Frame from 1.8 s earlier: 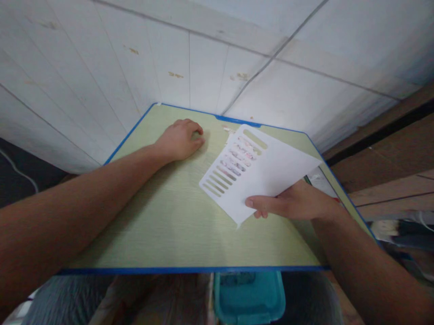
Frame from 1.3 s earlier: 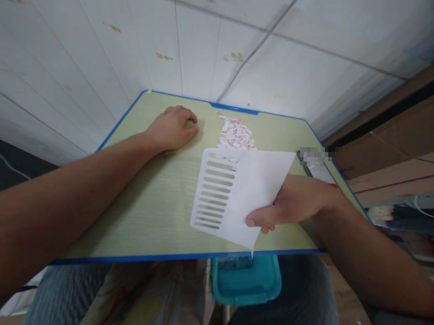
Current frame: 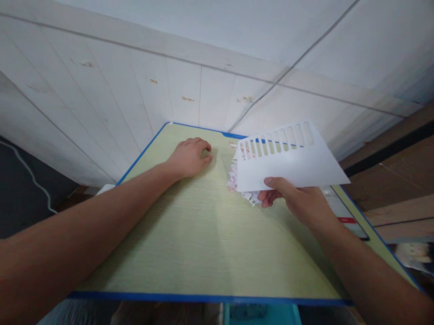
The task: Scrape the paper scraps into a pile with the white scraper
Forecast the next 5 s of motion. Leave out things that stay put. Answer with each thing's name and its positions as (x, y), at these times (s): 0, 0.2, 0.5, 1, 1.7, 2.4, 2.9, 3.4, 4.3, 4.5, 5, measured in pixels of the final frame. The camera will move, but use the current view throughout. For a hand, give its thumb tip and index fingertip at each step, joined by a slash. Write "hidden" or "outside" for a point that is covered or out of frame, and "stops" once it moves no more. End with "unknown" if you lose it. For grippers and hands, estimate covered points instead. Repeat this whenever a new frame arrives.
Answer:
white slotted plastic scraper: (288, 161) (283, 162) (284, 164) (280, 168) (274, 172) (264, 200) (262, 204) (263, 203) (257, 208) (264, 202) (256, 226)
left hand: (209, 155)/(210, 152) (209, 155)/(210, 152) (209, 156)/(210, 152) (210, 156)/(210, 152) (210, 156)/(211, 152) (212, 156)/(214, 152) (213, 155)/(214, 152) (212, 156)/(215, 152) (213, 159)/(217, 149) stops
right hand: (255, 178)/(262, 197) (255, 182)/(262, 200) (255, 181)/(271, 202) (253, 187)/(270, 204) (250, 193)/(262, 210) (238, 239)/(246, 248) (238, 244)/(244, 254) (241, 245)/(244, 251) (233, 254)/(242, 273) (235, 247)/(244, 268) (232, 278)/(236, 287)

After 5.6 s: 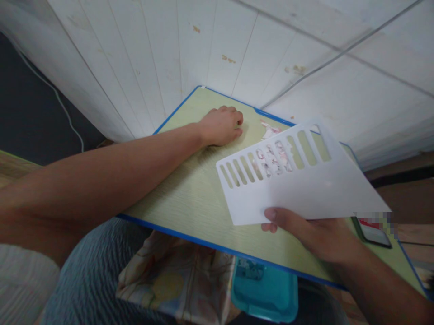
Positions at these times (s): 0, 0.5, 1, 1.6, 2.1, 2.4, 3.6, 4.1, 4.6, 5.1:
white slotted plastic scraper: (295, 179) (278, 197) (278, 196) (359, 145) (333, 169) (328, 169) (355, 158) (336, 160) (317, 170) (310, 180)
small paper scrap: hidden hidden hidden hidden hidden hidden hidden (268, 183) (264, 205) (272, 236)
right hand: (260, 208)/(269, 231) (250, 228)/(257, 248) (250, 229)/(259, 251) (312, 161)/(318, 184) (293, 184)/(305, 202) (291, 185)/(304, 204) (304, 163)/(306, 186) (294, 175)/(304, 196) (285, 188)/(300, 206) (288, 206)/(298, 215)

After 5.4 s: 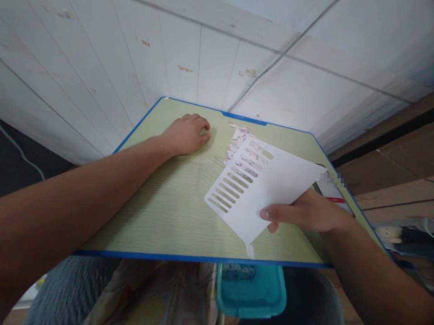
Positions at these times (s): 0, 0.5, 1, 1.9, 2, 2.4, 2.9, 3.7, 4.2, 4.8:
white slotted plastic scraper: (259, 188) (256, 204) (295, 147) (283, 155) (290, 152) (279, 158) (263, 179) (239, 190) (239, 184) (288, 140)
small paper scrap: hidden hidden (230, 177) (230, 177) (230, 177) hidden hidden (188, 266) hidden hidden
right hand: (254, 217)/(266, 223) (260, 236)/(258, 231) (264, 160)/(266, 179) (255, 174)/(265, 192) (258, 172)/(268, 190) (247, 177)/(260, 198) (237, 208)/(251, 226) (215, 226)/(227, 248) (218, 216)/(230, 237) (260, 160)/(265, 176)

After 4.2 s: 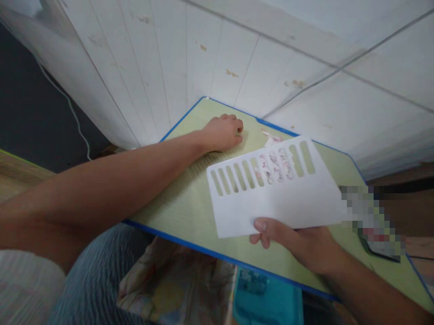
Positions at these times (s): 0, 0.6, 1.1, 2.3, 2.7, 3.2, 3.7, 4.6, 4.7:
white slotted plastic scraper: (273, 191) (333, 156) (320, 162) (271, 205) (271, 209) (299, 175) (346, 156) (345, 160) (335, 162)
small paper scrap: hidden (271, 187) (268, 192) (282, 268) (285, 272) hidden hidden hidden hidden
small paper scrap: hidden hidden hidden hidden hidden hidden (285, 190) (278, 191) (275, 191)
right hand: (248, 218)/(255, 241) (296, 172)/(299, 189) (294, 180)/(301, 195) (286, 235)/(285, 235) (288, 240)/(290, 240) (298, 205)/(300, 212) (313, 173)/(316, 187) (307, 175)/(312, 191) (302, 177)/(308, 193)

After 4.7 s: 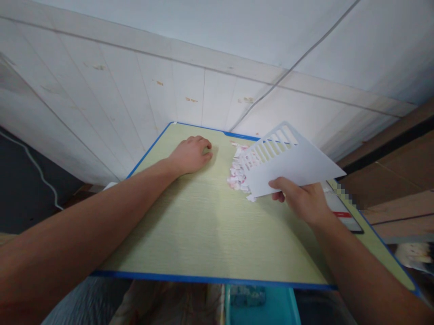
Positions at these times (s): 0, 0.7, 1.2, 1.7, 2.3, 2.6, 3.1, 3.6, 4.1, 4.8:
white slotted plastic scraper: (289, 162) (282, 165) (276, 171) (274, 167) (268, 171) (267, 174) (253, 205) (252, 223) (265, 178) (254, 196)
small paper scrap: (251, 199) (238, 201) (236, 207) (231, 199) (230, 206) (231, 217) (256, 267) (263, 286) hidden hidden
right hand: (268, 181)/(277, 194) (261, 183)/(271, 201) (256, 190)/(269, 205) (250, 187)/(261, 206) (248, 193)/(261, 210) (247, 197)/(264, 213) (256, 237)/(267, 237) (264, 252)/(268, 248) (249, 209)/(263, 217) (251, 232)/(263, 233)

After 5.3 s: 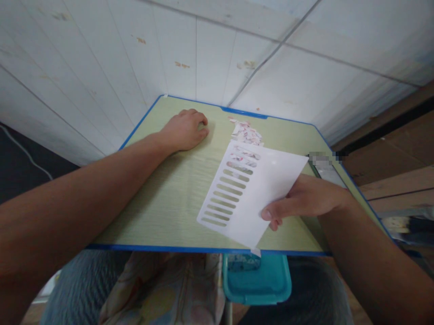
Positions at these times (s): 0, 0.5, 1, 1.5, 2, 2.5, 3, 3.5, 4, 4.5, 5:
white slotted plastic scraper: (249, 190) (268, 147) (283, 136) (282, 138) (280, 140) (284, 136) (278, 141) (277, 141) (274, 142) (279, 136) (262, 154)
small paper scrap: hidden hidden (236, 175) (238, 178) (239, 183) (239, 180) (235, 184) (229, 184) (228, 183) (227, 186) (225, 195)
right hand: (257, 225)/(265, 224) (251, 180)/(266, 191) (255, 160)/(265, 176) (257, 163)/(269, 178) (261, 164)/(271, 176) (262, 162)/(271, 174) (254, 164)/(269, 180) (249, 165)/(265, 182) (246, 167)/(263, 184) (248, 164)/(262, 182) (237, 176)/(256, 192)

